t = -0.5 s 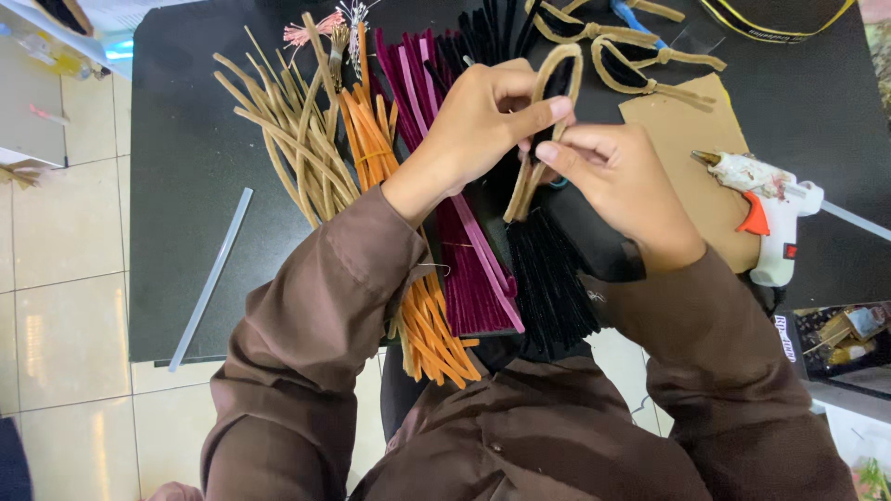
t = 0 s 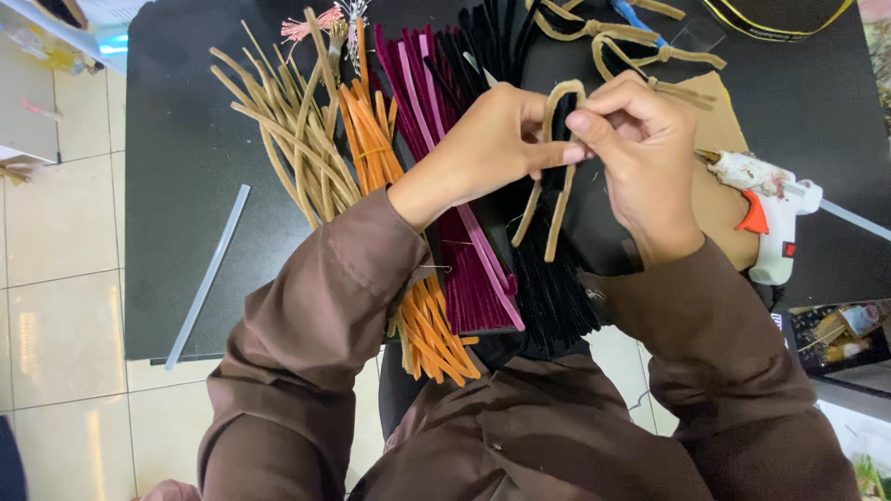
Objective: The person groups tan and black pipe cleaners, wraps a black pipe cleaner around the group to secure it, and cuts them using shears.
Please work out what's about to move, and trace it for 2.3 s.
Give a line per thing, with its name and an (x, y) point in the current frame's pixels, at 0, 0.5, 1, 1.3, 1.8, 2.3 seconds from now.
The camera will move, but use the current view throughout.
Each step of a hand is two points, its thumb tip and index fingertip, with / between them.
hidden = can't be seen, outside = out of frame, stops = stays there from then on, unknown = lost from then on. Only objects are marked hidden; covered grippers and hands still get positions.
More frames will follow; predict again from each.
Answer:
tan and black pipe cleaner loop: (560, 146) (542, 88) (542, 92) (546, 100) (545, 111) (540, 126)
left hand: (587, 154)/(552, 162) (566, 81)/(565, 84) (563, 90)/(556, 66) (547, 50)/(542, 79) (542, 61)/(544, 75) (558, 91)/(543, 110)
right hand: (567, 112)/(578, 122) (560, 119)/(577, 72) (540, 138)/(559, 114) (557, 122)/(562, 88) (554, 131)/(569, 118) (532, 156)/(534, 166)

